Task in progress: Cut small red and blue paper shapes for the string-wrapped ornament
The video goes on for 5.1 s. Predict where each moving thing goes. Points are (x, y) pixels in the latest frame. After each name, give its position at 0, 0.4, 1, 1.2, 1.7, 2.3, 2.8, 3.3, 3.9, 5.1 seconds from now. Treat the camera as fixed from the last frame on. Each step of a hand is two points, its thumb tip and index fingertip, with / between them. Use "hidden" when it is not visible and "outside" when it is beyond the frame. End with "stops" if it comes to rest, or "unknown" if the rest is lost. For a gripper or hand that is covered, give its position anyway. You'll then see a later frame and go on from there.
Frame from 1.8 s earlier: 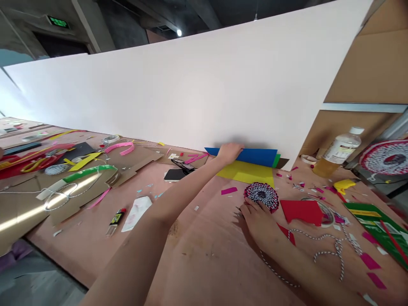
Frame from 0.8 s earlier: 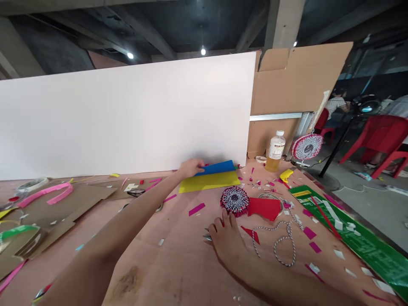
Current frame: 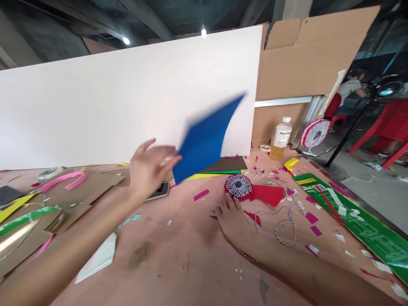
blue paper sheet: (205, 141) (199, 269) (206, 274) (200, 273) (198, 276) (200, 281) (197, 266) (199, 261) (196, 262) (178, 226)
small thread snips: (215, 213) (225, 209) (241, 203) (240, 202) (240, 207) (240, 204) (246, 209) stops
round string-wrapped ornament: (238, 186) (246, 181) stops
larger red paper piece: (266, 195) (272, 178) stops
left hand: (173, 158)/(174, 156) (145, 302)/(168, 278) outside outside outside (228, 299)/(245, 248) (198, 196)/(200, 193) (187, 188)/(184, 192) (193, 197)/(188, 198) (171, 183)/(186, 187)
right hand: (218, 214)/(220, 207) (241, 199)/(240, 197) (227, 204)/(226, 192) (224, 206)/(223, 200) (223, 210)/(219, 204) (228, 199)/(226, 198) (203, 291)/(218, 294) (230, 201)/(237, 206) (208, 255)/(212, 260) (189, 205)/(197, 201)

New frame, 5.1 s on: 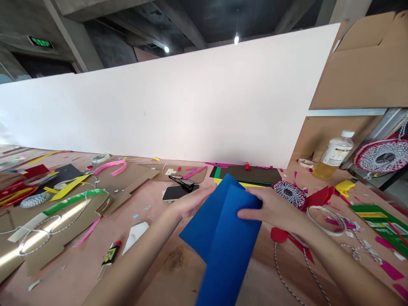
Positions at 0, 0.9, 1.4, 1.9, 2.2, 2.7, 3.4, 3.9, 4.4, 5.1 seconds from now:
blue paper sheet: (226, 234) (251, 228) (269, 257) (267, 253) (267, 254) (233, 241) (238, 238) stops
left hand: (218, 185)/(229, 191) (244, 220)/(244, 229) (253, 237)/(255, 243) (252, 226)/(252, 238) (252, 226)/(255, 237) (239, 214)/(236, 219) (237, 212)/(234, 210) (237, 213)/(233, 213) (235, 213)/(232, 213) (232, 214)/(233, 203)
right hand: (241, 214)/(246, 210) (269, 194)/(265, 195) (280, 193)/(274, 204) (281, 188)/(273, 198) (281, 187)/(274, 202) (242, 246)/(236, 215) (232, 282)/(227, 240) (231, 281)/(227, 241) (231, 282)/(227, 241) (232, 281)/(226, 237)

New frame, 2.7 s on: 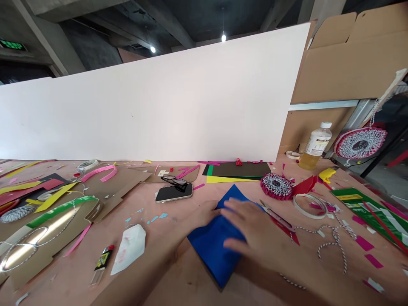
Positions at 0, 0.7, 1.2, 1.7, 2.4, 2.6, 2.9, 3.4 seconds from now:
blue paper sheet: (223, 234) (230, 232) (230, 231) (230, 231) (231, 232) (226, 223) (227, 224) (227, 228)
left hand: (229, 208)/(227, 213) (228, 207)/(226, 206) (228, 208)/(225, 208) (227, 208)/(224, 209) (223, 209)/(224, 198) outside/(243, 246) outside/(241, 267) outside/(242, 268)
right hand: (230, 237)/(224, 209) (225, 273)/(219, 234) (224, 272)/(219, 235) (224, 273)/(219, 235) (224, 272)/(218, 232) (226, 264)/(219, 231) (230, 259)/(221, 226) (251, 218)/(244, 201)

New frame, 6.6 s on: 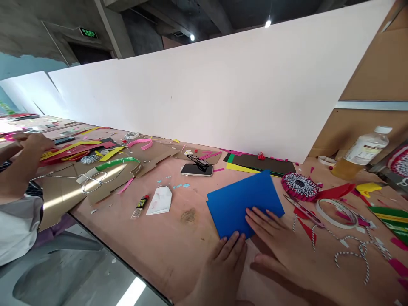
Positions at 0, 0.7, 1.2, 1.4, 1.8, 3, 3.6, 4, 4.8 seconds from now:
blue paper sheet: (244, 205) (240, 210) (237, 222) (234, 223) (235, 224) (245, 214) (245, 216) (247, 212) (247, 213)
left hand: (251, 285)/(251, 249) (238, 261)/(244, 244) unknown
right hand: (260, 259)/(247, 224) (272, 245)/(261, 216) (280, 231)/(274, 207) (275, 247)/(262, 220) (273, 245)/(261, 219) (272, 254)/(258, 225) (272, 251)/(260, 223) (271, 253)/(261, 226) (299, 270)/(290, 230)

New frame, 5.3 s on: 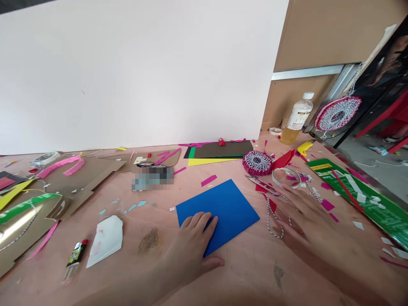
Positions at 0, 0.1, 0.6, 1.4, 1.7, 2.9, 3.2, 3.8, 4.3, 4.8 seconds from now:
blue paper sheet: (218, 215) (219, 215) (231, 211) (241, 218) (239, 221) (240, 215) (241, 210) (244, 206) (246, 195) (247, 192)
left hand: (225, 261)/(220, 221) (223, 251)/(222, 223) (199, 195)/(199, 216) (212, 188)/(210, 190) (211, 186)/(209, 183) (210, 186)/(208, 202) (214, 192)/(198, 207) (217, 206)/(204, 219) (215, 202)/(203, 212) (223, 203)/(220, 190)
right hand: (282, 222)/(274, 202) (286, 220)/(276, 203) (265, 196)/(264, 210) (256, 193)/(265, 206) (254, 197)/(265, 210) (258, 195)/(265, 207) (259, 192)/(266, 205) (264, 186)/(266, 199) (268, 184)/(273, 200) (267, 183)/(272, 201)

